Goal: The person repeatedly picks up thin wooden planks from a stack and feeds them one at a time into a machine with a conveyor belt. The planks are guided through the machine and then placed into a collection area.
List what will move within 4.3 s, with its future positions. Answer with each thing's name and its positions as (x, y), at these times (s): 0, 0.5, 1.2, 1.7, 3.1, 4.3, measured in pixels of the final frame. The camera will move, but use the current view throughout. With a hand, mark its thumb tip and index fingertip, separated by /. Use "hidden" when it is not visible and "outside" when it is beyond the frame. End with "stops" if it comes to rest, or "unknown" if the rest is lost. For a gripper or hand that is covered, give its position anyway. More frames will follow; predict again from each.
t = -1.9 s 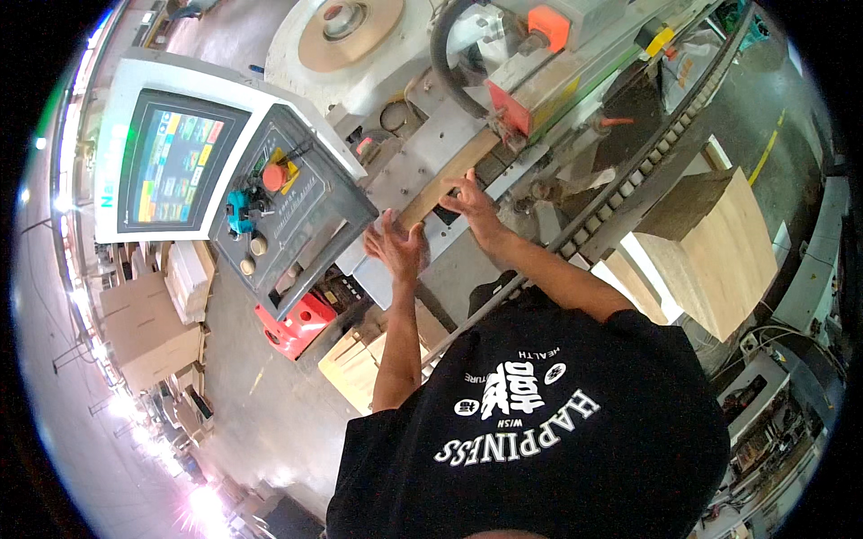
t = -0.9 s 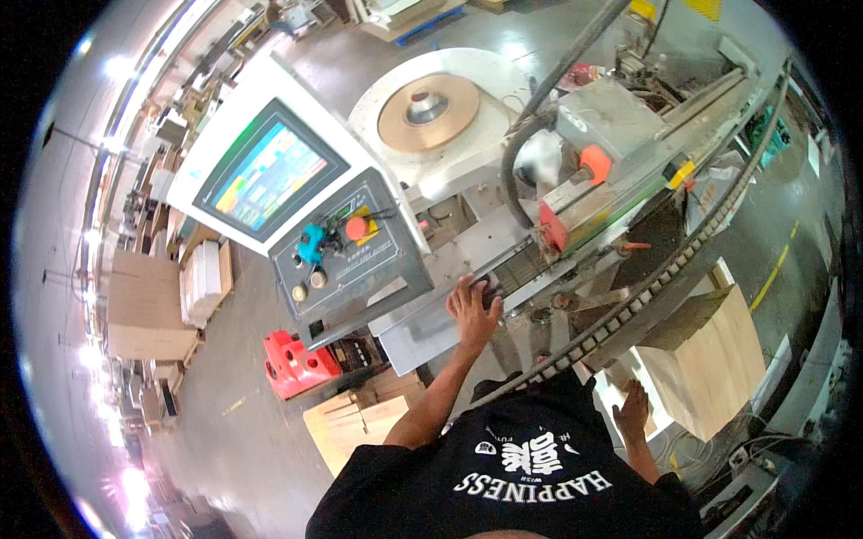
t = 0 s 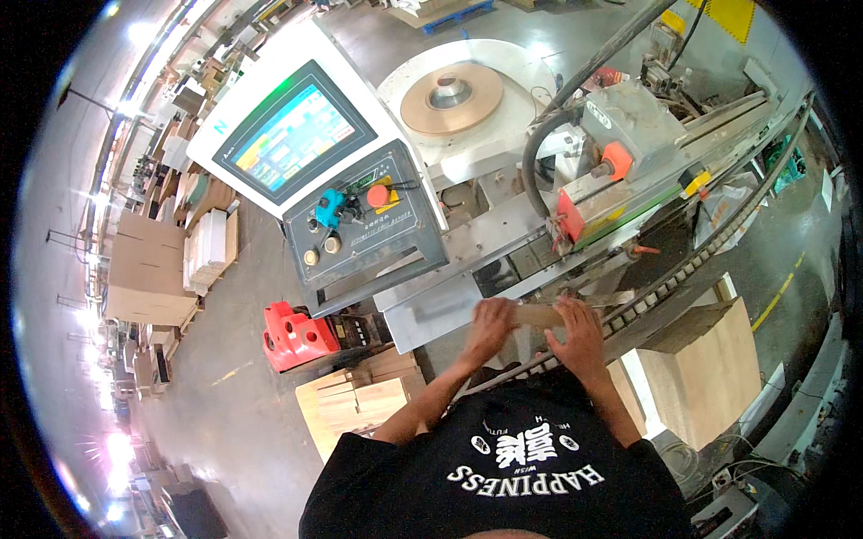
thin wooden plank: (535, 315) (484, 269) (478, 270) (512, 250) hidden hidden
thin wooden plank: hidden hidden hidden hidden (564, 327) (486, 266)
left hand: (518, 327)/(513, 302) (466, 293)/(447, 279) (447, 299)/(416, 276) (491, 272)/(470, 249) (546, 338)/(548, 312) (446, 298)/(424, 280)
right hand: (551, 333)/(560, 306) (479, 302)/(489, 286) (465, 292)/(471, 275) (523, 258)/(525, 252) (569, 342)/(576, 312) (489, 282)/(494, 263)

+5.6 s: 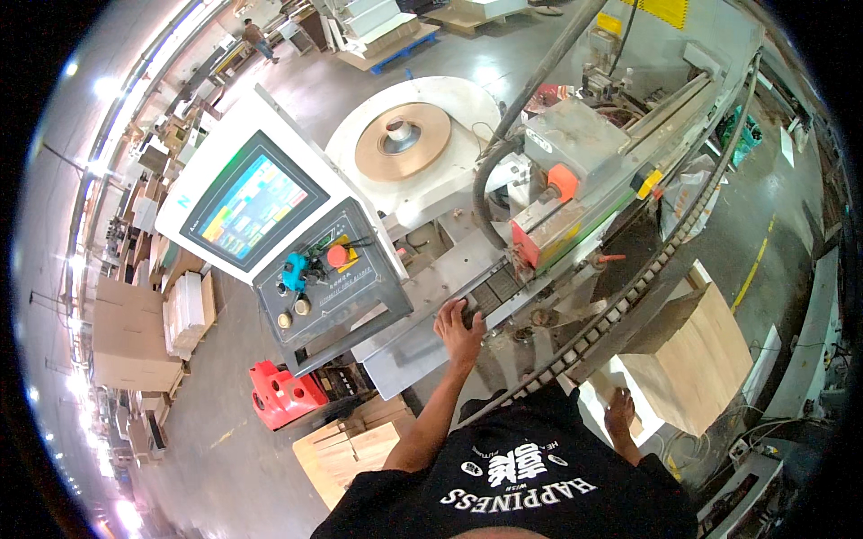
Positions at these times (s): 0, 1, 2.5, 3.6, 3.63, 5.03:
thin wooden plank: (610, 392) (536, 341) (475, 286) hidden hidden hidden
thin wooden plank: hidden (616, 398) (616, 398) (598, 382) (589, 373) (446, 310)
left hand: (479, 315)/(462, 302) (499, 361)/(494, 336) (453, 313)/(427, 294) (548, 369)/(548, 344) (558, 377)/(561, 351) (419, 344)/(382, 328)
right hand: (609, 407)/(619, 388) (529, 351)/(528, 333) (494, 291)/(490, 288) (596, 400)/(608, 385) (591, 396)/(603, 380) (446, 333)/(447, 309)

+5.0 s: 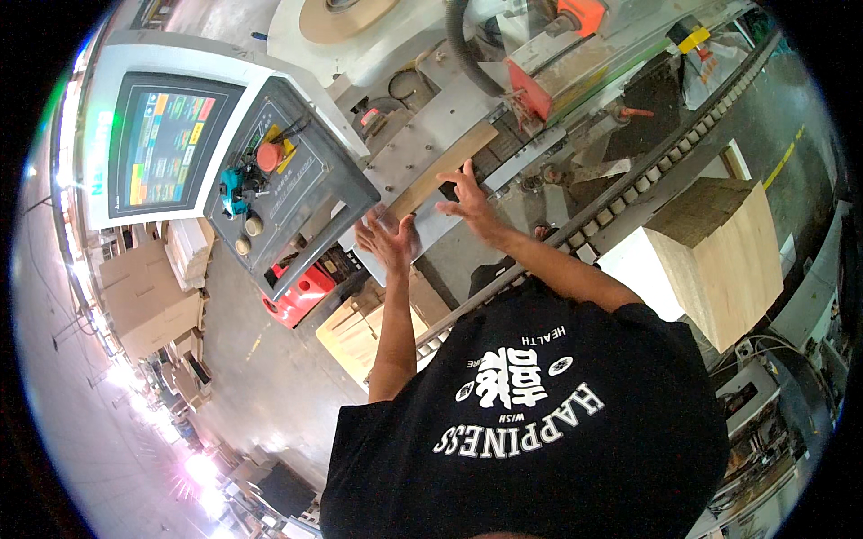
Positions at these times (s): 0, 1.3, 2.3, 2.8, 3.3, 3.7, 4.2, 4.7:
stack of wooden planks: hidden (687, 277) (668, 256) (652, 274) (641, 293) (642, 289) (649, 299) (649, 299)
thin wooden plank: hidden hidden hidden hidden hidden (673, 318) (656, 283) (445, 184)
left hand: (413, 216)/(367, 205) (467, 135)/(426, 119) (626, 228)/(629, 207) (603, 236)/(603, 227) (586, 251)/(592, 236) (645, 336)/(672, 314) (645, 294)/(660, 276) (453, 189)/(433, 173)
right hand: (440, 205)/(438, 174) (632, 310)/(625, 303) (686, 304)/(680, 290) (671, 309)/(670, 295) (652, 314)/(654, 302) (653, 320)/(648, 308) (620, 329)/(618, 321) (514, 231)/(511, 217)

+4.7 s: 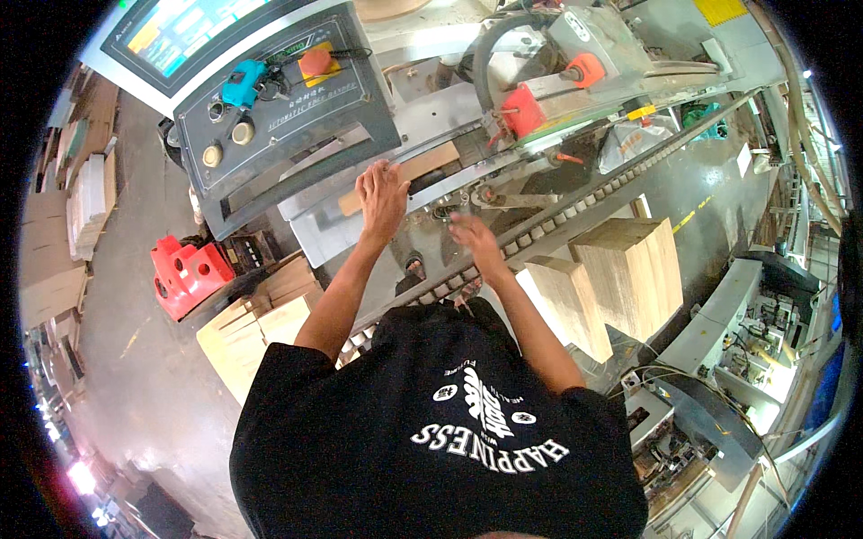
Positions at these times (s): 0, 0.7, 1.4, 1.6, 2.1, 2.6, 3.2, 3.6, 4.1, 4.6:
thin wooden plank: (402, 177) (402, 166) (453, 137) hidden hidden hidden hidden hidden hidden hidden
thin wooden plank: (588, 309) (588, 309) (588, 309) (588, 309) (569, 270) (419, 192) (396, 166) (404, 166) (431, 151) (476, 145)
left hand: (407, 183)/(395, 164) (371, 198)/(349, 177) (452, 149)/(429, 124) (448, 159)/(438, 139) (537, 303)/(555, 262) (398, 218)/(390, 194) (369, 196)/(345, 172) (365, 201)/(332, 178) (408, 174)/(370, 148) (468, 141)/(449, 129)
right hand: (458, 230)/(454, 219) (429, 167)/(438, 160) (528, 268)/(546, 236) (575, 328)/(603, 299) (583, 302)/(596, 276) (447, 222)/(454, 195) (411, 167)/(401, 163) (423, 167)/(412, 162) (461, 153)/(454, 146) (508, 193)/(521, 144)

